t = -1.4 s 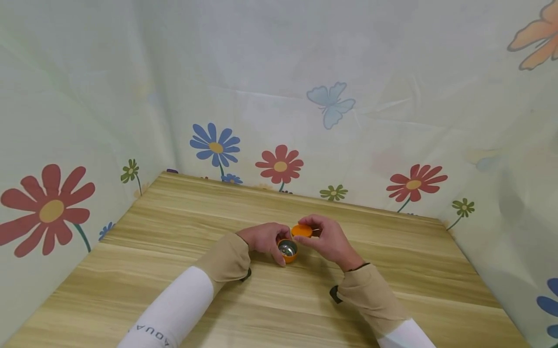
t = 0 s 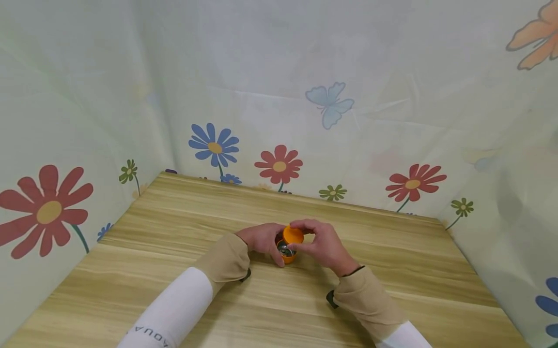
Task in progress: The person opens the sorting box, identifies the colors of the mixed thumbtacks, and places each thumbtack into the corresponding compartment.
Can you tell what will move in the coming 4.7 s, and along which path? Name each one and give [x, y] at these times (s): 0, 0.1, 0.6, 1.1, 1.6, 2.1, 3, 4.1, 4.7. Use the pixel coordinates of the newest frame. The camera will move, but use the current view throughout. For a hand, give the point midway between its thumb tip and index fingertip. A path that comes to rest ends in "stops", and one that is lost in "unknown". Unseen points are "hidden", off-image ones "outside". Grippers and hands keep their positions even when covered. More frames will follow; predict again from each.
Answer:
round orange lid: [293, 235] [292, 236] [288, 244] stops
right hand: [294, 235] [293, 236] [290, 245] [289, 248] [288, 250] [287, 250] [286, 253] [287, 250] [289, 248]

